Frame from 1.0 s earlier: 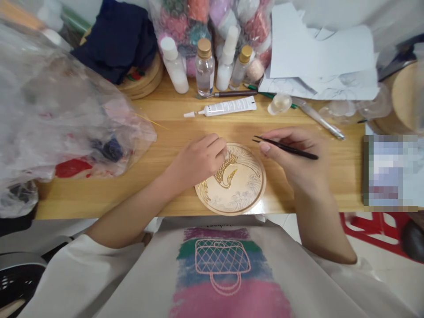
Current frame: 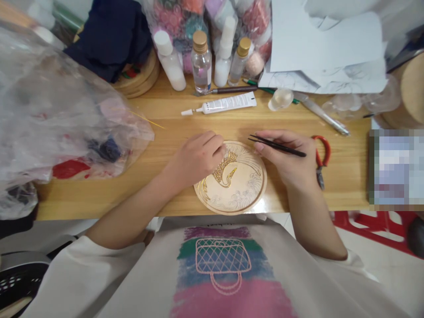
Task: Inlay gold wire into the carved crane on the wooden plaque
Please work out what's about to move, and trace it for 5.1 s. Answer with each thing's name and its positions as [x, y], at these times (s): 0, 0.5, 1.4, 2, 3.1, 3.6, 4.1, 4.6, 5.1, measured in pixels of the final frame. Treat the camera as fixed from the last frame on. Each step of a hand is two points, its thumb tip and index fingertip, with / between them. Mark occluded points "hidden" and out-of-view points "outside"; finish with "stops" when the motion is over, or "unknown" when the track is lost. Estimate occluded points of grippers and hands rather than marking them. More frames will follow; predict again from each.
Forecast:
black tweezers: [278, 146] [276, 147] [276, 147] [275, 147] [277, 149] [258, 156] stops
right hand: [252, 146]/[257, 134] [251, 147]/[256, 136] [251, 147]/[256, 136] [251, 148]/[256, 136] [251, 149]/[253, 141] [238, 156]/[235, 153] stops

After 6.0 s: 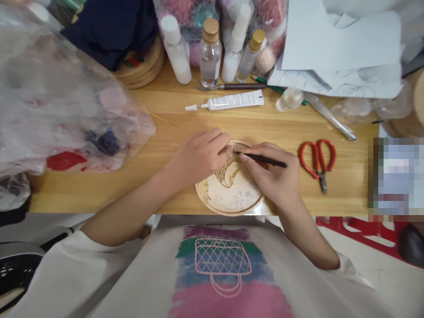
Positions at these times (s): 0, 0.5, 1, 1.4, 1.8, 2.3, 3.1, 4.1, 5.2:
black tweezers: [261, 158] [255, 163] [250, 168] [261, 171] [258, 172] [270, 157] [282, 168] [275, 171] [267, 170]
round wooden plaque with carved crane: [231, 178] [231, 178] [228, 177] [229, 178] [228, 178] [245, 171] stops
thin gold wire: [162, 120] [166, 121] [173, 122] [176, 122] [174, 125] [166, 127] [165, 134] [163, 144] [163, 145]
right hand: [241, 156]/[237, 153] [241, 159]/[235, 156] [237, 160]/[233, 158] [244, 161]/[243, 159] [243, 162]/[242, 160] [251, 153]/[248, 147] [259, 160]/[261, 150] [254, 162]/[256, 156] [246, 161]/[245, 158]

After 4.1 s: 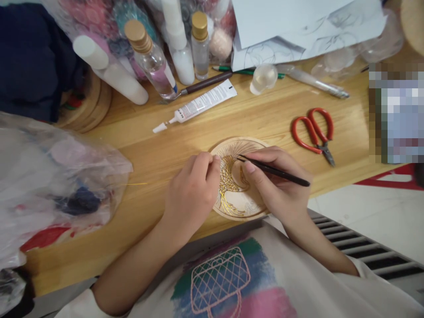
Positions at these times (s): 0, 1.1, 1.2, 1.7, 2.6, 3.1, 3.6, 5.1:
black tweezers: [274, 170] [263, 171] [259, 171] [253, 168] stops
right hand: [247, 166]/[246, 160] [238, 167]/[236, 165] [236, 167]/[233, 166] [233, 165]/[228, 164] stops

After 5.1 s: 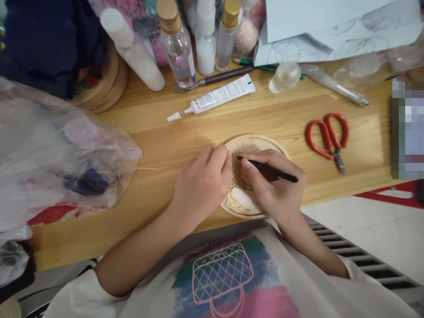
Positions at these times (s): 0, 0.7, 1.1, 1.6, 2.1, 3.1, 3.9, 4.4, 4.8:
black tweezers: [268, 169] [271, 170] [271, 170] [269, 168] [267, 168] [260, 167] [262, 169] [261, 169] [309, 164]
thin gold wire: [151, 168] [144, 173] [145, 175] [144, 176] [143, 176] [171, 214] hidden hidden [179, 216]
left hand: [226, 154]/[226, 162] [228, 156]/[227, 164] [228, 157]/[227, 163] [228, 157]/[226, 163] [228, 157]/[226, 162] [219, 179]/[230, 163] [235, 183]/[246, 167] [231, 184]/[234, 162] [229, 181]/[235, 161]
right hand: [245, 163]/[241, 162] [246, 163]/[244, 165] [248, 165]/[245, 166] [246, 163]/[243, 163] [244, 162]/[240, 163] [241, 162]/[238, 161] [242, 162]/[238, 163] [243, 164]/[239, 162] [283, 155]/[281, 154]

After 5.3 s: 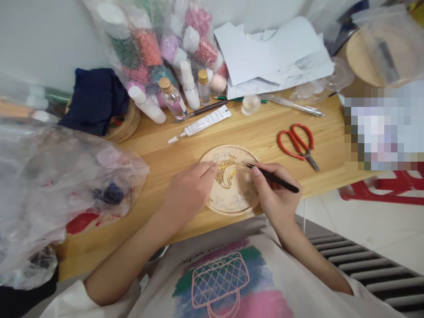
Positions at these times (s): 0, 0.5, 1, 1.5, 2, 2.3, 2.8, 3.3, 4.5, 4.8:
black tweezers: [273, 178] [280, 182] [298, 193] [286, 168] [270, 168] [270, 167] [271, 171] [271, 175] [273, 179] [273, 179]
thin gold wire: [181, 230] [184, 251] [213, 228] [185, 193] [168, 172] [172, 178] [175, 182] [177, 184] stops
left hand: [207, 175]/[218, 168] [226, 182]/[236, 183] [258, 196]/[253, 214] [215, 170]/[216, 177] [216, 167]/[217, 164] [217, 168]/[220, 164] [221, 172]/[224, 163] [224, 171]/[228, 164] stops
right hand: [255, 169]/[253, 167] [246, 178]/[243, 177] [263, 197]/[260, 201] [264, 164]/[262, 157] [256, 161]/[253, 154] [254, 161]/[253, 154] [255, 162]/[255, 161] [255, 163]/[257, 165] [254, 165]/[258, 172] [254, 165]/[258, 172]

